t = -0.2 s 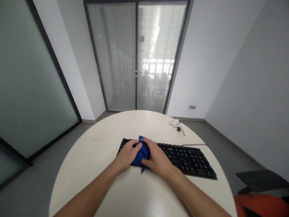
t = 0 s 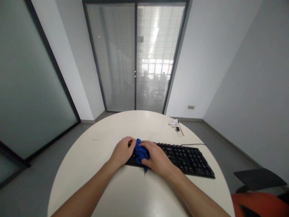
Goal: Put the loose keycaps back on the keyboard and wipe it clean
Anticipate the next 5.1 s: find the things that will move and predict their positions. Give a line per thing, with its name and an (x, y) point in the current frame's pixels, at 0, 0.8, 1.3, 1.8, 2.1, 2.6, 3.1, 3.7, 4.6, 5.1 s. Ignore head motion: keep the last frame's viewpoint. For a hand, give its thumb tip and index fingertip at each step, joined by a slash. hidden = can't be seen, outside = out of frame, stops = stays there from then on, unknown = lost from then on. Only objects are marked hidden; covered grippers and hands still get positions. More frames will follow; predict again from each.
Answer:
blue cleaning cloth: (141, 153) (168, 133) (177, 116) (177, 121) (176, 123) (181, 126) stops
black wired keyboard: (166, 157) (166, 157) (166, 157) (166, 157) (166, 157) (166, 163) (161, 151) (166, 137) (167, 132) (168, 133)
left hand: (137, 140)/(137, 143) (140, 150)/(139, 140) (140, 150)/(139, 140) (140, 150)/(139, 141) (139, 150)/(139, 141) (137, 149)/(140, 140) (136, 141)/(139, 138) (137, 144)/(139, 142) (138, 147)/(139, 141) (140, 148)/(139, 139)
right hand: (145, 159)/(139, 146) (169, 136)/(166, 128) (177, 118)/(178, 112) unknown

